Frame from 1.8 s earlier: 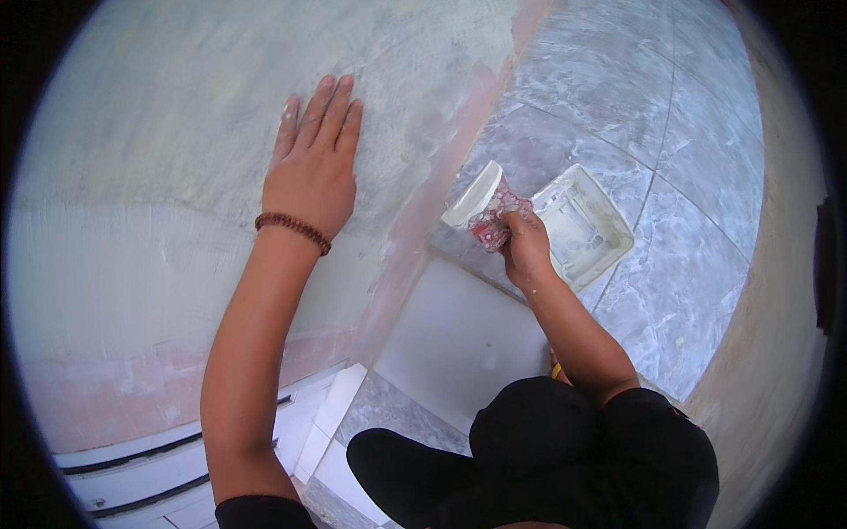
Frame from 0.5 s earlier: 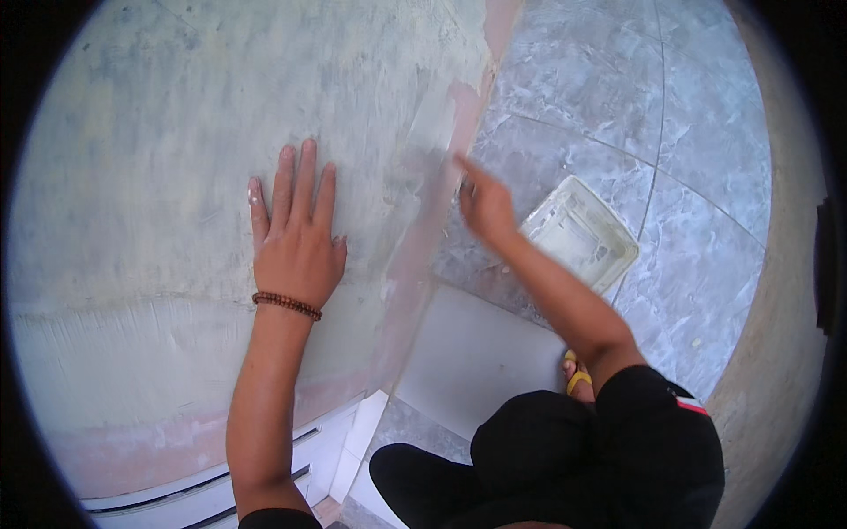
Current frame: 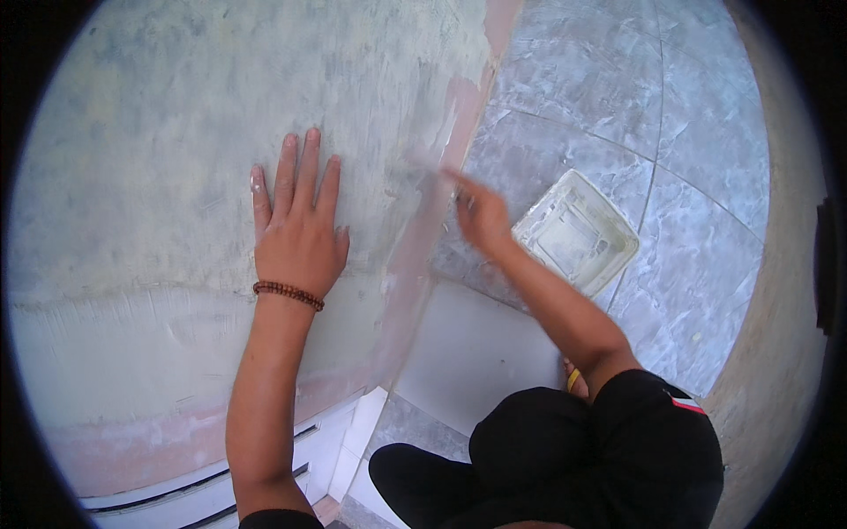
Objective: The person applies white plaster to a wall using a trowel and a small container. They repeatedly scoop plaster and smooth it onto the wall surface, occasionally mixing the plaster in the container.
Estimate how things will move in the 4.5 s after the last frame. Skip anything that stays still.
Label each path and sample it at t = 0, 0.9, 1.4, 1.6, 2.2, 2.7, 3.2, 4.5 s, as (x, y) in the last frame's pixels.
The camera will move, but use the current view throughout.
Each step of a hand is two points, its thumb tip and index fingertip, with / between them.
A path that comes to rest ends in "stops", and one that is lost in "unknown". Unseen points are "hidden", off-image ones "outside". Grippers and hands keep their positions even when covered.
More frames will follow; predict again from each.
red plaster scraper: (437, 172) (409, 168) (458, 112) (418, 251) (412, 236) (400, 255) (422, 250) (450, 289)
right hand: (465, 190)/(450, 163) (414, 208)/(405, 168) (464, 137)/(461, 112) (440, 253)/(423, 229) (438, 252)/(415, 228) (421, 272)/(395, 244) (441, 262)/(428, 237) (471, 291)/(459, 278)

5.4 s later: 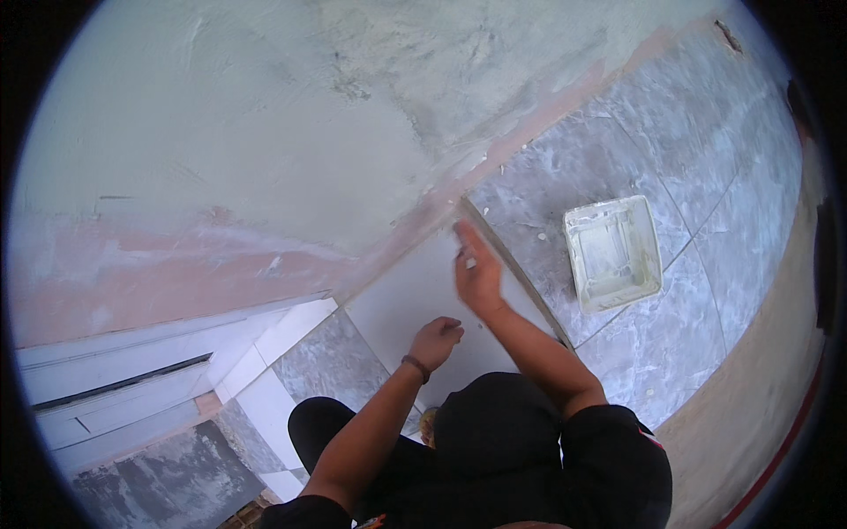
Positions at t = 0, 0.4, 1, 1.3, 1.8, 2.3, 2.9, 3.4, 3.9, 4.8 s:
red plaster scraper: (458, 227) (452, 208) (448, 219) (437, 199) (494, 205) (524, 151) (447, 162) (555, 182) (460, 213) (664, 331)
left hand: (460, 329)/(457, 323) (461, 328)/(460, 322) (443, 256)/(452, 252) (444, 251)/(452, 243) (451, 274)/(458, 266) (454, 280)/(460, 275) (457, 282)/(463, 278) (460, 286)/(465, 282) (453, 294)/(456, 296) (565, 251)/(557, 245)
right hand: (464, 249)/(464, 216) (459, 228)/(457, 197) (467, 223)/(457, 216) (456, 173)/(445, 177) (521, 204)/(507, 198) (551, 172)/(530, 161) (478, 125)/(467, 142) (579, 202)/(569, 186) (463, 233)/(468, 208) (670, 350)/(672, 335)

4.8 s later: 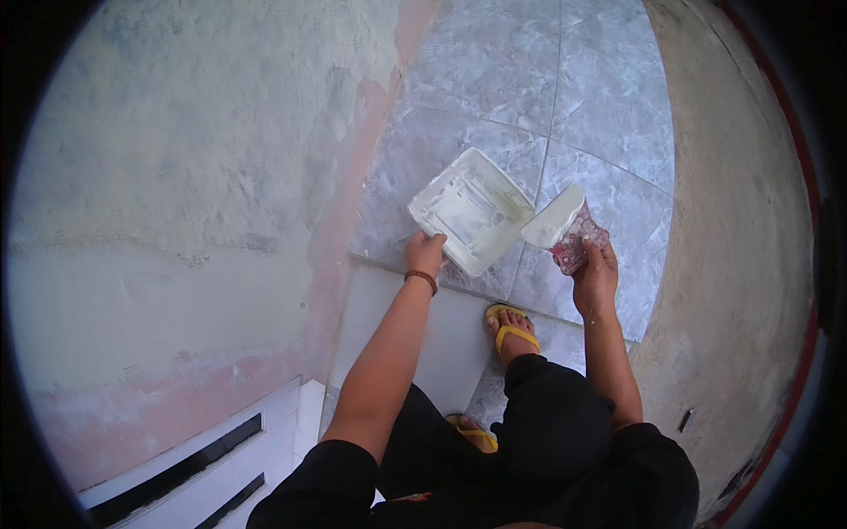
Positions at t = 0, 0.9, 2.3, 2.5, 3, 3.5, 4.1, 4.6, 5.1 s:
red plaster scraper: (566, 230) (464, 237) (452, 207) (453, 215) (446, 242) (457, 196) (455, 147) (468, 57) (507, 82)
square white plastic plaster container: (472, 212) (457, 237) (406, 229) (409, 230) (414, 210) (423, 219) (382, 163) (394, 121) (420, 104)
left hand: (444, 235)/(440, 234) (443, 254)/(420, 224) (403, 245)/(368, 216) (406, 248)/(370, 216) (406, 231)/(380, 209) (373, 219)/(389, 212) (322, 180)/(351, 163) (336, 156)/(356, 144) (389, 100)/(378, 109)
right hand: (583, 241)/(578, 227) (482, 248)/(477, 232) (473, 221)/(465, 204) (467, 233)/(462, 217) (459, 245)/(451, 239) (486, 210)/(467, 195) (504, 161)/(476, 155) (503, 72)/(484, 59) (528, 78)/(505, 58)

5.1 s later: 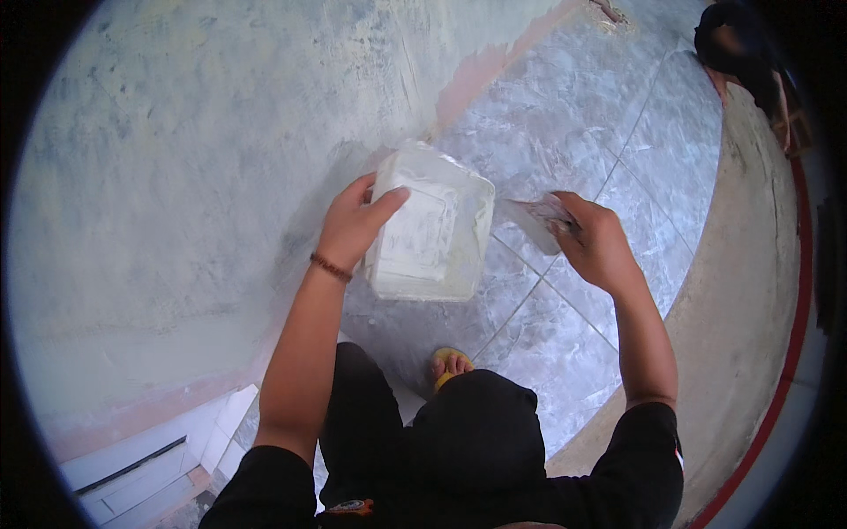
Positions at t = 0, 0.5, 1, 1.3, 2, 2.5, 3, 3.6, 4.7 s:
red plaster scraper: (540, 220) (510, 219) (480, 264) (468, 266) (484, 201) (444, 151) (435, 118) (445, 137) (445, 145)
square white plastic plaster container: (430, 226) (443, 229) (452, 211) (450, 222) (484, 241) (519, 227) stops
left hand: (402, 192)/(390, 181) (438, 194)/(416, 171) (454, 189)/(428, 158) (444, 203)/(416, 177) (448, 255)/(447, 250) (411, 292)/(400, 232) (410, 296)/(402, 236) stops
right hand: (564, 226)/(553, 190) (526, 218)/(508, 182) (494, 257)/(481, 226) (482, 257)/(466, 238) (505, 207)/(503, 192) (454, 155)/(453, 149) (416, 133)/(422, 132) (448, 137)/(443, 136) (446, 148)/(450, 144)

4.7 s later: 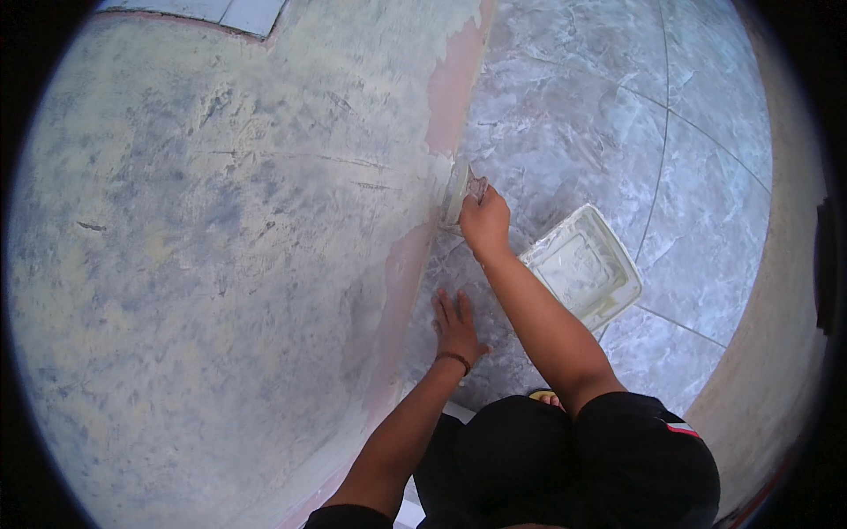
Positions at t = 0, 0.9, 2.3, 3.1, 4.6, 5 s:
red plaster scraper: (464, 192) (410, 166) (478, 79) (429, 110) (627, 249) (619, 277)
square white plastic plaster container: (580, 271) (580, 271) (580, 271) (580, 271) (580, 271) (565, 286)
right hand: (467, 197)/(470, 185) (425, 196)/(423, 170) (465, 90)/(463, 68) (452, 115)/(445, 91) (650, 258)/(642, 245) (629, 281)/(627, 266)

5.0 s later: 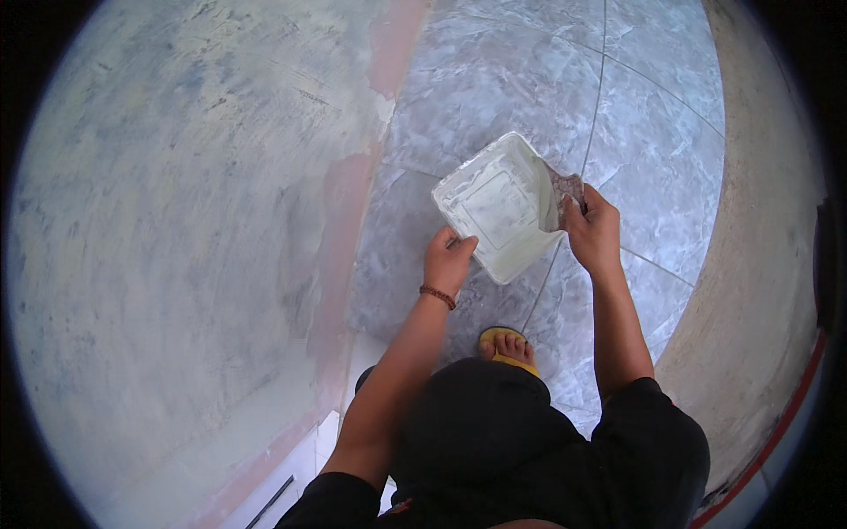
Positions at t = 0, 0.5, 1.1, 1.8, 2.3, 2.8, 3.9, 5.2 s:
red plaster scraper: (559, 196) (507, 232) (505, 277) (486, 265) (446, 280) (448, 295) (455, 270) (459, 195)
square white plastic plaster container: (503, 206) (482, 251) (495, 265) (489, 271) (471, 253) (461, 250) (449, 239) (515, 236)
left hand: (476, 234)/(470, 238) (464, 285)/(448, 285) (477, 304)/(462, 306) (447, 279)/(435, 280) (418, 264)/(407, 269) (409, 255)/(398, 262) (412, 238)/(402, 245) (453, 292)/(447, 271)
right hand: (568, 198)/(566, 187) (520, 247)/(522, 234) (513, 288)/(505, 279) (509, 279)/(499, 263) (472, 300)/(453, 287) (467, 293)/(452, 285) (475, 271)/(463, 260) (488, 193)/(475, 176)

